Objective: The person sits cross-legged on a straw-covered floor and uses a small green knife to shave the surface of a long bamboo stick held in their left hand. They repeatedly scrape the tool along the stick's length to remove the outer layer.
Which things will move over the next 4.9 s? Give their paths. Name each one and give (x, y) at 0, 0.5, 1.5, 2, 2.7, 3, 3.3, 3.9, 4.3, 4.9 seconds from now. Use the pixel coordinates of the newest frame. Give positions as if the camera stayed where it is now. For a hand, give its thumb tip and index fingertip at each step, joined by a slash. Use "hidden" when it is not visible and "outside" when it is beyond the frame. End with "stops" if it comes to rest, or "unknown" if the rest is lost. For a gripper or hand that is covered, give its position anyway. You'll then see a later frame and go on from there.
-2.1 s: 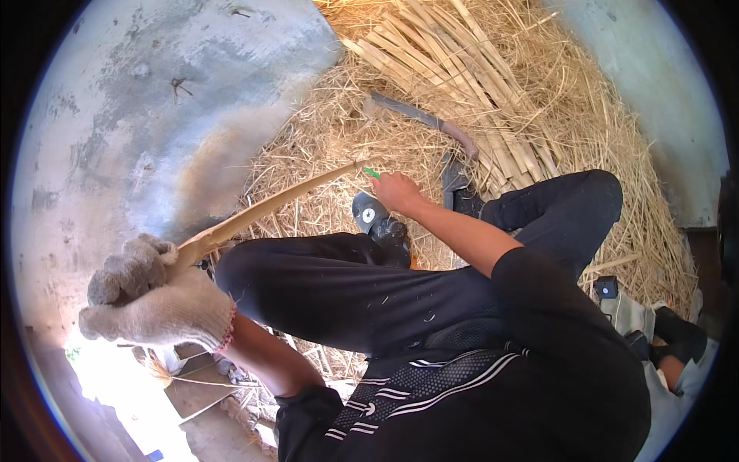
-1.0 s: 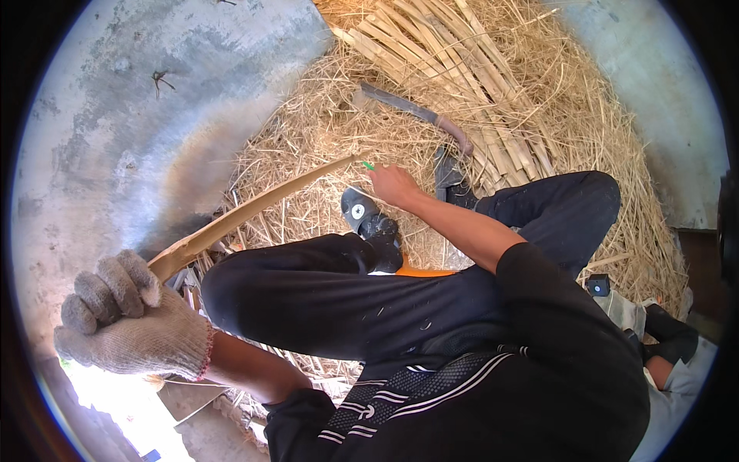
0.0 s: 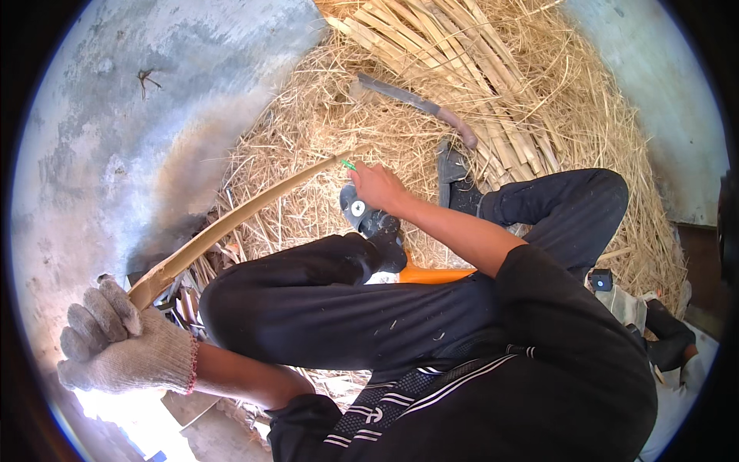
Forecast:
long bamboo stick: (240, 215) (226, 240) (228, 273) (230, 323) (270, 294) (264, 254) (261, 234) (267, 222) (262, 215) (255, 225)
small green knife: (349, 165) (411, 169) (286, 217) (320, 209) (368, 172) (365, 189) (365, 178) (387, 169) (354, 165) (395, 151)
left hand: (60, 347)/(100, 359) (75, 376)/(121, 390) (74, 397)/(133, 403) unknown
right hand: (351, 173)/(360, 171) (417, 183)/(421, 183) (308, 232)/(316, 217) (334, 228)/(342, 214) (375, 192)/(383, 189) (369, 205)/(379, 198) (367, 189)/(378, 190) (389, 178)/(395, 174) (361, 177)/(369, 177) (393, 161)/(402, 163)

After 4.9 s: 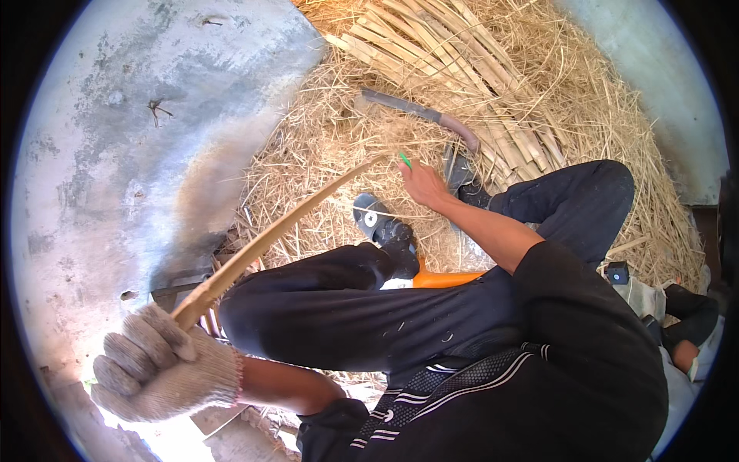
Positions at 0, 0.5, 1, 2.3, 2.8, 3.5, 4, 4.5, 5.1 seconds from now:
long bamboo stick: (268, 237) (264, 236) (267, 234) (274, 338) (288, 338) (301, 321) (299, 339) (310, 348) (318, 340)
small green knife: (405, 161) (362, 174) (432, 175) (318, 281) (363, 234) (368, 240) (322, 298) (321, 299) (329, 293)
left hand: (92, 373)/(141, 387) (92, 362)/(142, 381) (94, 364)/(145, 382) (125, 419)/(202, 438) (127, 435)/(208, 447) (133, 447)/(221, 449) (136, 450)/(232, 457) (149, 461)/(238, 461) (151, 461)/(235, 461)
right hand: (404, 170)/(413, 172) (370, 183)/(379, 186) (434, 186)/(435, 185) (329, 312)/(350, 296) (368, 261)/(387, 255) (369, 257)/(388, 249) (337, 332)/(358, 324) (340, 323)/(361, 306) (344, 321)/(365, 305)

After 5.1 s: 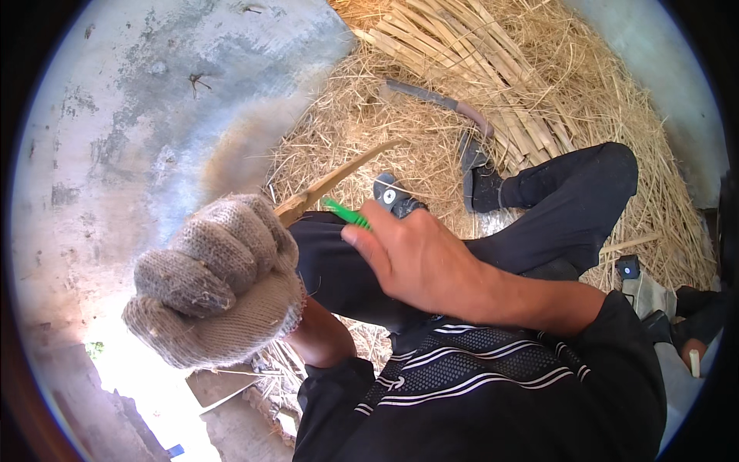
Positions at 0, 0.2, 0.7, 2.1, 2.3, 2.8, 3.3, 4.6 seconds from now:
long bamboo stick: (329, 180) (325, 177) (337, 171) (324, 157) (318, 167) (314, 168) (316, 176) (309, 167)
small green knife: (343, 211) (341, 221) (379, 187) (351, 197) (350, 205) (326, 217) (375, 184) (346, 190)
left hand: (130, 287)/(217, 315) (126, 276)/(210, 315) (133, 270)/(212, 306) (124, 257)/(201, 296) (124, 266)/(200, 303) (117, 254)/(185, 290) (124, 274)/(205, 306) (118, 243)/(176, 272)
right hand: (354, 234)/(375, 231) (353, 248)/(371, 239) (383, 203)/(400, 205) (354, 217)/(375, 216) (360, 221)/(383, 219) (345, 239)/(367, 232) (371, 207)/(391, 207) (348, 211)/(366, 211)

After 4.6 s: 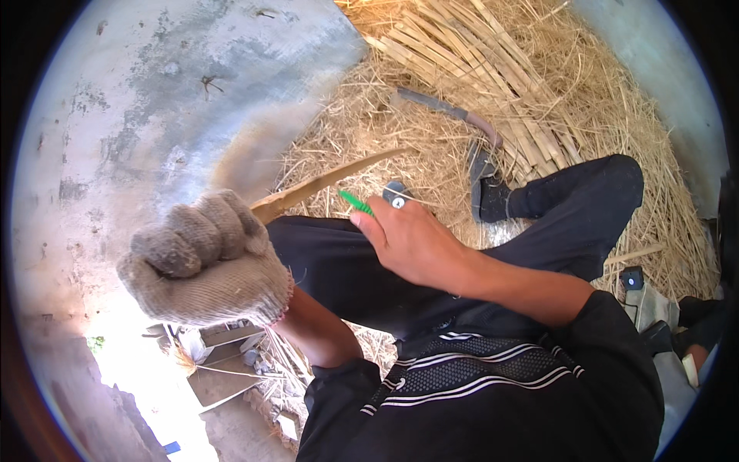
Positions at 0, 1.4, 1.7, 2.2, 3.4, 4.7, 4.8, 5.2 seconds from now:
long bamboo stick: (321, 181) (260, 209) (277, 199) (274, 191) (283, 186) (299, 178) stops
small green knife: (354, 202) (387, 180) (378, 187) (374, 179) (357, 185) (376, 179) (414, 170) (411, 166)
left hand: (130, 251)/(189, 281) (149, 295)/(219, 293) (144, 305)/(206, 304) (132, 281)/(182, 293) (132, 264)/(172, 286) (125, 274)/(178, 293) (123, 268)/(178, 289) (124, 274)/(177, 290)
right hand: (356, 223)/(374, 223) (388, 193)/(397, 192) (378, 201)/(385, 196) (376, 190)/(389, 188) (358, 196)/(374, 196) (386, 187)/(397, 187) (406, 183)/(415, 180) (408, 172)/(418, 182)

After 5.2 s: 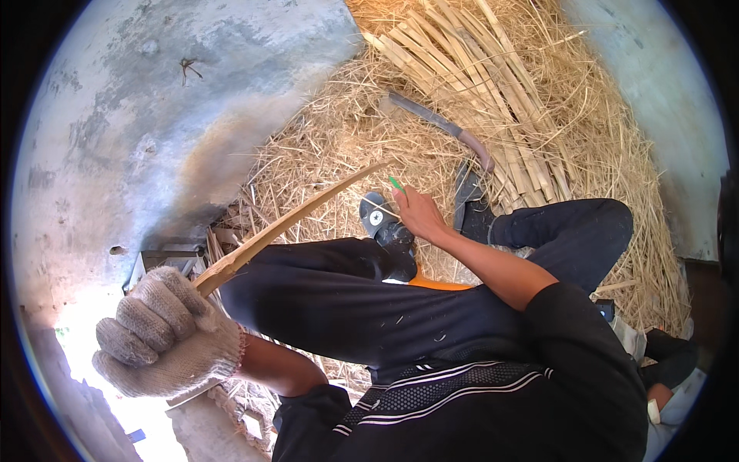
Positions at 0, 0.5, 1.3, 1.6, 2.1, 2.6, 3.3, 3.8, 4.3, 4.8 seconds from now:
long bamboo stick: (284, 222) (295, 247) (294, 243) (293, 243) (294, 234) (280, 239) (287, 221) (297, 200) (285, 211) (300, 250)
small green knife: (396, 184) (337, 253) (339, 247) (314, 258) (373, 196) (356, 192) (369, 194) (440, 179) (404, 174) (339, 231)
left hand: (92, 351)/(151, 362) (151, 410)/(188, 390) (140, 399)/(193, 391) (131, 395)/(188, 393) (118, 378)/(175, 378) (109, 371)/(164, 373) (99, 345)/(152, 359) (91, 323)/(147, 344) (92, 329)/(147, 350) (120, 377)/(187, 388)
right hand: (392, 192)/(402, 201) (333, 282)/(354, 274) (341, 263)/(358, 256) (330, 266)/(346, 259) (364, 208)/(378, 211) (382, 195)/(391, 199) (367, 202)/(385, 218) (429, 185)/(437, 187) (401, 187)/(416, 197) (347, 244)/(364, 242)

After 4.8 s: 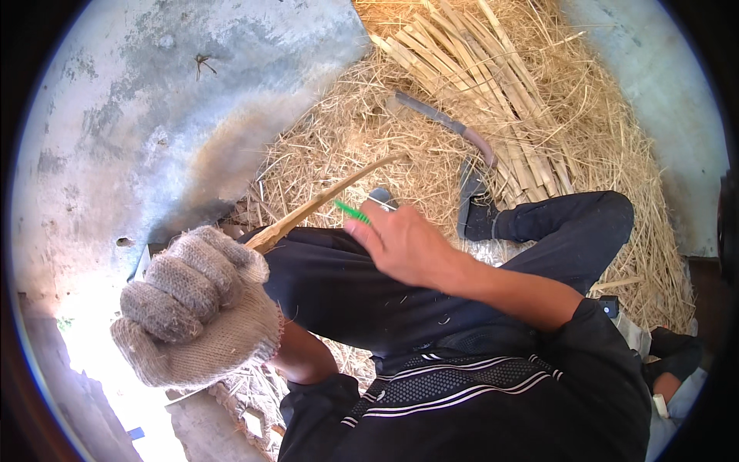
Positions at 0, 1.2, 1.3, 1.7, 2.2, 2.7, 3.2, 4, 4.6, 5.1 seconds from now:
long bamboo stick: (319, 201) (300, 207) (301, 207) (307, 201) (307, 203) (318, 186) (303, 188) (290, 185) (285, 188) (294, 177)
small green knife: (350, 211) (297, 240) (327, 210) (364, 194) (343, 208) (394, 175) (370, 182) (359, 172) (387, 170) (400, 166)
left hand: (119, 316)/(188, 339) (106, 282)/(163, 312) (110, 290)/(168, 320) (109, 288)/(170, 319) (105, 296)/(168, 324) (110, 276)/(162, 307) (106, 265)/(155, 297) (99, 258)/(147, 290) (100, 264)/(149, 294) (94, 253)/(143, 284)
right hand: (357, 222)/(374, 224) (317, 248)/(342, 242) (334, 230)/(358, 229) (358, 215)/(376, 215) (358, 210)/(374, 210) (389, 183)/(404, 193) (365, 187)/(382, 198) (365, 178)/(377, 182) (386, 175)/(401, 178) (399, 172)/(409, 175)

